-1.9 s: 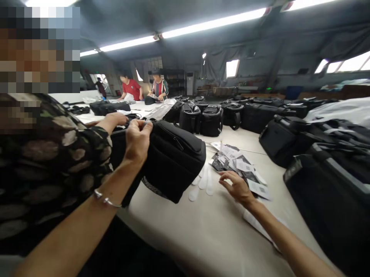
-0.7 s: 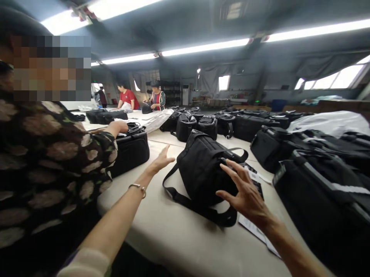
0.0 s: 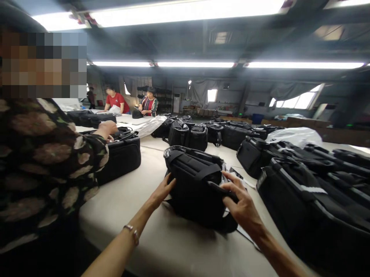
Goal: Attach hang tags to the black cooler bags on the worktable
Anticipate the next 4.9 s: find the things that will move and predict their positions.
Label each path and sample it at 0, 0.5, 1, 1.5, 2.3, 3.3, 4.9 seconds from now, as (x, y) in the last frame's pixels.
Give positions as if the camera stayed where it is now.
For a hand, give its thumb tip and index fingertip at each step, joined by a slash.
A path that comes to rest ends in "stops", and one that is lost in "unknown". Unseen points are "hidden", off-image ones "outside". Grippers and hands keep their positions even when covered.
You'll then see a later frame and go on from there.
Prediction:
black cooler bag: (195, 187) (182, 201) (195, 180) (191, 186) (192, 200) (193, 191) (189, 198)
left hand: (176, 180)/(174, 173) (158, 188)/(159, 172) (159, 189)/(158, 178) (133, 146)/(136, 147) (182, 167)/(184, 157) (174, 142)/(175, 140) (197, 136)/(201, 150)
right hand: (223, 196)/(220, 191) (217, 185)/(206, 168) (193, 191)/(191, 179) (198, 181)/(198, 176) (212, 165)/(207, 151) (229, 114)/(226, 109) unknown

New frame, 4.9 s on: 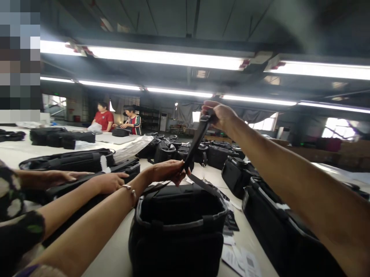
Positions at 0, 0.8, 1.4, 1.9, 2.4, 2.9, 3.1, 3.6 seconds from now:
black cooler bag: (178, 232) (175, 224) (174, 226) (170, 222) (172, 223) (174, 219) stops
left hand: (185, 162)/(189, 175) (169, 183)/(164, 186) (169, 197)/(168, 195) (148, 179)/(154, 175) (147, 191)/(141, 194) (151, 182)/(139, 187) (147, 188)/(137, 193) (146, 183)/(136, 190)

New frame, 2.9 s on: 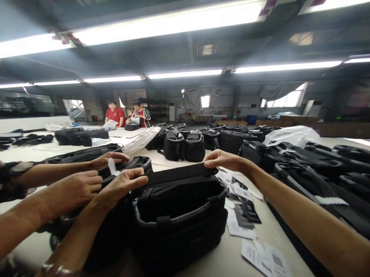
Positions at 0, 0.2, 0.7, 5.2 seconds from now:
black cooler bag: (180, 221) (179, 221) (179, 221) (182, 237)
left hand: (149, 178)/(139, 183) (147, 185)/(138, 191) (144, 180)/(135, 188) (198, 180)/(188, 187)
right hand: (205, 164)/(207, 167) (199, 168)/(208, 173) (197, 182)/(209, 176) (263, 206)/(250, 197)

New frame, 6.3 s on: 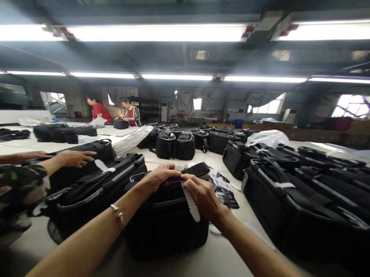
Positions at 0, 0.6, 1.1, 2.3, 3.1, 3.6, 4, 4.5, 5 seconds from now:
white serrated plastic tie: (190, 200) (178, 170) (179, 175) (179, 164) (181, 167) (183, 171) stops
hang tag with QR code: (236, 232) (236, 232) (236, 232) (236, 232) (236, 232) (236, 232) (270, 236) (317, 261) (281, 256)
left hand: (184, 173)/(178, 173) (178, 166)/(177, 168) (177, 166)/(176, 167) (181, 174)/(182, 170) (184, 176)/(183, 168) unknown
right hand: (186, 186)/(181, 191) (178, 173)/(182, 179) (177, 170)/(179, 174) (174, 152)/(175, 155) (192, 150)/(191, 153) (263, 242)/(264, 240) (264, 237)/(262, 240) (279, 210)/(277, 214) (266, 212)/(264, 213)

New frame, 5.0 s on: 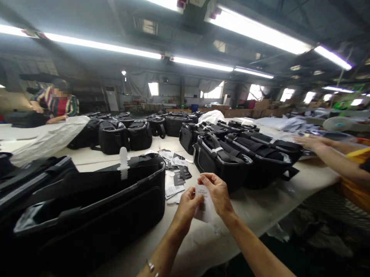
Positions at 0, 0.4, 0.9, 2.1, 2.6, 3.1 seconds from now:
black cooler bag: (95, 215) (95, 215) (112, 212) (111, 191) stops
hang tag with QR code: (202, 204) (168, 236) (120, 254) hidden hidden (95, 267)
left hand: (208, 193)/(206, 191) (157, 240)/(166, 226) (68, 213)/(73, 218) unknown
right hand: (204, 174)/(204, 175) (175, 191)/(176, 192) (106, 214)/(104, 221) (86, 224)/(85, 212) unknown

